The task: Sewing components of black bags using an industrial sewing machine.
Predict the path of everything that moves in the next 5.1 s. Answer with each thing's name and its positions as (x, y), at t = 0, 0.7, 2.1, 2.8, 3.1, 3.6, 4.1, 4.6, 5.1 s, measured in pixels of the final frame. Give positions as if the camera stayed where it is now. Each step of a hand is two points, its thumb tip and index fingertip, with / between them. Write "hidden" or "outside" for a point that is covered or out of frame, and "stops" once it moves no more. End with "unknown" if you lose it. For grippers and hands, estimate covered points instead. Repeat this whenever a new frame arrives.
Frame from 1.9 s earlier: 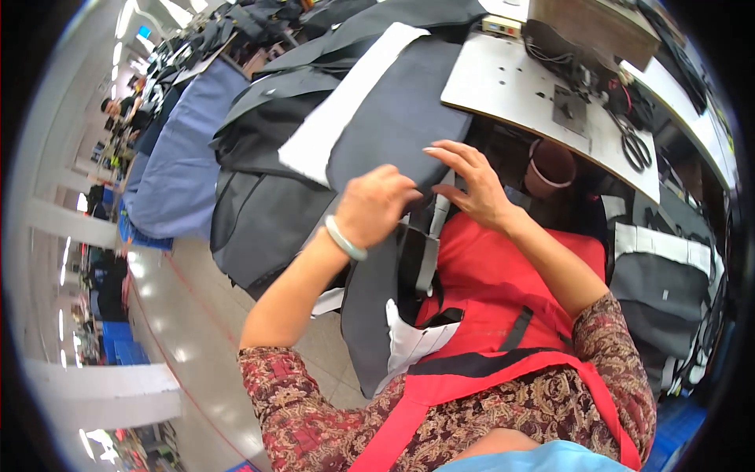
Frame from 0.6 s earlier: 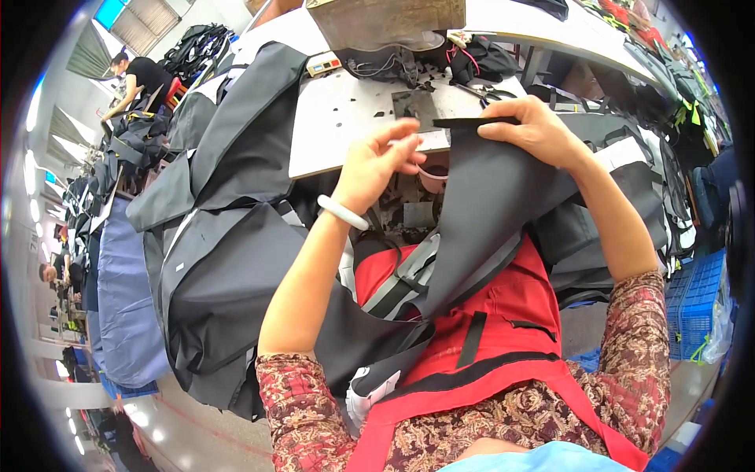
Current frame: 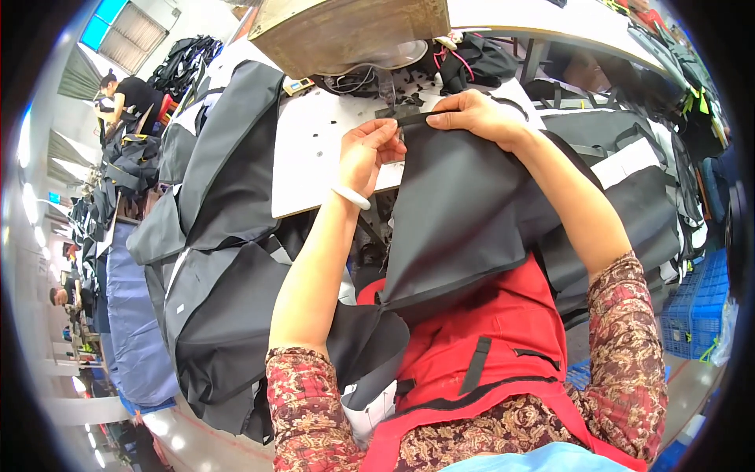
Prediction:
black bag panel with white lining: (454, 212) (450, 202) (391, 289) (376, 309) (380, 263) (373, 243) (377, 248) (385, 254) (440, 289)
left hand: (393, 122)/(397, 128) (383, 111)/(388, 116) (303, 245)/(291, 214) (430, 224)/(424, 208) (380, 153)/(382, 140) (366, 122)/(365, 113) (344, 147)/(341, 135) (351, 167)/(352, 155) (422, 177)/(432, 176)
right hand: (430, 120)/(432, 125) (421, 111)/(421, 114) (498, 234)/(494, 230) (431, 214)/(429, 193) (416, 218)/(410, 198) (394, 174)/(394, 163) (451, 205)/(442, 164) (487, 233)/(482, 228) (468, 213)/(464, 207)

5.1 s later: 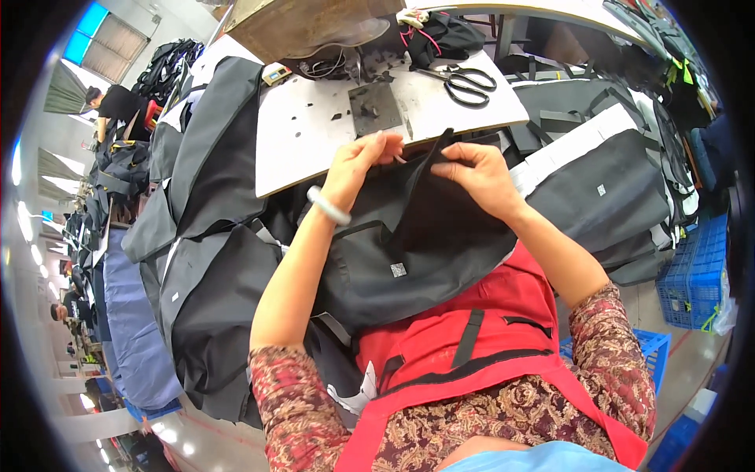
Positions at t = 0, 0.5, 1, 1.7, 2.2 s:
black bag panel with white lining: (419, 248) (396, 235) (378, 219) (376, 196) (390, 200)
left hand: (392, 141)/(403, 141) (383, 152)/(383, 144) (373, 115)/(376, 115) (363, 93)/(362, 93) (370, 102)/(369, 100)
right hand: (438, 170)/(435, 165) (398, 155)/(399, 157) (382, 107)/(387, 115) (372, 83)/(375, 92) (414, 98)/(407, 81)

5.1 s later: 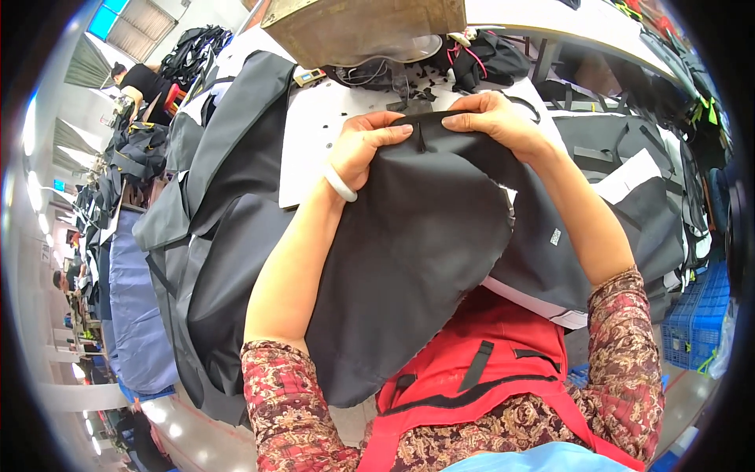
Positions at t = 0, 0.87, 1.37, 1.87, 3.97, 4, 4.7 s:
black bag panel with white lining: (543, 224) (524, 213) (543, 250) (697, 120) (609, 194) stops
black bag panel with straps: (407, 248) (403, 231) (340, 288) (325, 289) (407, 290) (408, 285) (414, 204)
left hand: (409, 131)/(411, 124) (395, 108)/(398, 101) (425, 292)/(422, 282) (423, 284)/(426, 272) (397, 225)/(398, 223) (396, 216)/(399, 216) (400, 127)/(402, 127)
right hand: (445, 121)/(446, 124) (433, 101)/(431, 104) (561, 242)/(563, 219) unknown

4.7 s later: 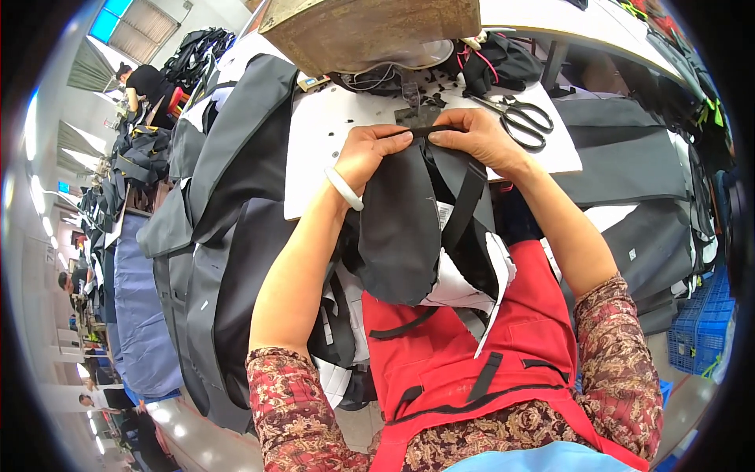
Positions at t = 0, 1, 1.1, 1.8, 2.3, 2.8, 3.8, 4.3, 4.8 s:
black bag panel with straps: (425, 218) (442, 245) (526, 275) (555, 229) (502, 285) (520, 257) (495, 205) (521, 246) (711, 195)
black Simond bag panel with yellow zipper: (230, 265) (230, 265) (230, 265) (255, 319) (314, 421) (359, 336) (368, 234) (381, 294) (408, 333)
left hand: (410, 138)/(412, 136) (514, 239)/(517, 224) (511, 263)/(510, 238) (345, 275)/(354, 262) (474, 440)/(486, 425) (434, 229)/(435, 216) (407, 120)/(410, 118) (417, 230)/(426, 231) (450, 287)/(452, 287)
right hand: (434, 139)/(432, 140) (510, 262)/(505, 238) (541, 271)/(539, 251) (704, 229)/(706, 215) (551, 320)/(541, 307) (479, 237)/(480, 210) (431, 115)/(432, 115) (547, 264)/(537, 247) unknown

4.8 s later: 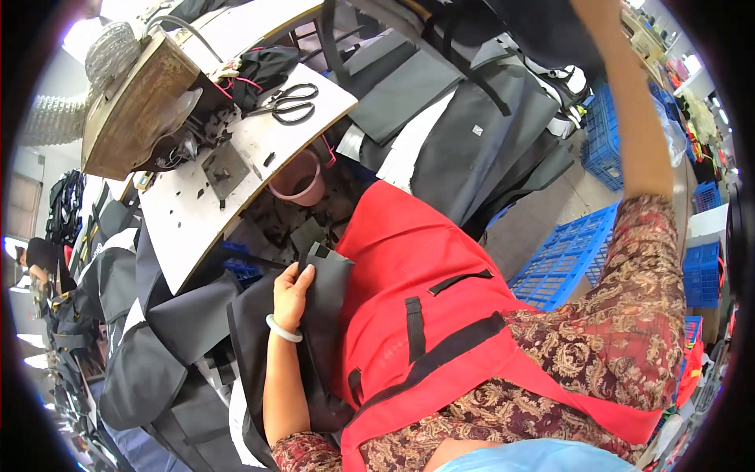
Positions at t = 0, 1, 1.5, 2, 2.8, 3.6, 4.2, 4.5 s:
black bag panel with straps: (519, 29) (463, 96) stops
black Simond bag panel with yellow zipper: (301, 324) (291, 385) (298, 345) (229, 381) (194, 289) (212, 215) (218, 223) (208, 238)
left hand: (312, 268)/(316, 267) (309, 267)/(297, 252) (344, 404)/(341, 397) (261, 329)/(258, 322) (210, 215)/(221, 213) (206, 176)/(211, 171) (199, 165)/(205, 160) (202, 180)/(208, 173)
right hand: outside (339, 275)/(325, 283) (369, 251)/(349, 258) (301, 298)/(275, 275) (230, 207)/(237, 208) (221, 170)/(221, 172) (218, 153)/(217, 154) (243, 143)/(242, 149)

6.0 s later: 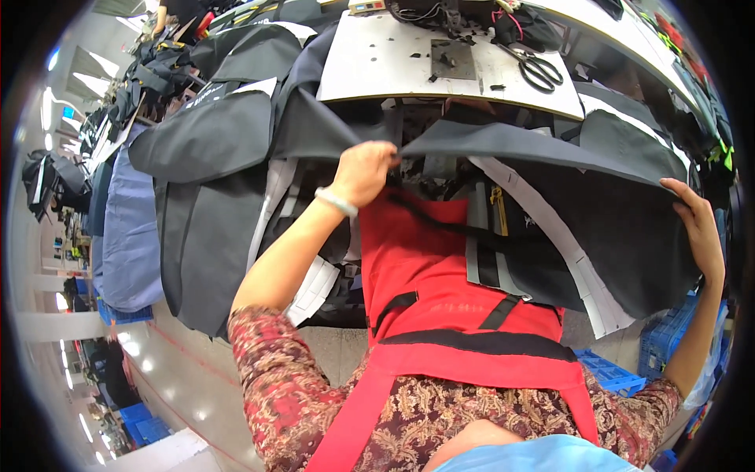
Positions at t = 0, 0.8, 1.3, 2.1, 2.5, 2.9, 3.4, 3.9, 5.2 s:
black Simond bag panel with yellow zipper: (566, 224) (547, 223) (538, 184) (528, 163) (522, 161) (517, 159) (531, 200) (527, 183) (612, 206)
black bag panel with white edge: (313, 136) (370, 157) (401, 168) (406, 138) (401, 139) (407, 136) (390, 188) (388, 213) (395, 215)
left hand: (394, 159)/(391, 157) (466, 178)/(474, 158) (463, 92)/(470, 93) (452, 47)/(451, 48) (444, 45)/(442, 47) (449, 41)/(449, 40) (430, 126)/(429, 128) (426, 167)/(428, 170) (441, 190)/(443, 169)
right hand: (683, 207)/(669, 180) (522, 164)/(519, 153) (499, 100)/(500, 107) (480, 49)/(480, 55) (473, 46)/(478, 49) (478, 40)/(477, 44) (508, 183)/(501, 156) (534, 216)/(539, 171) (649, 207)/(644, 186)

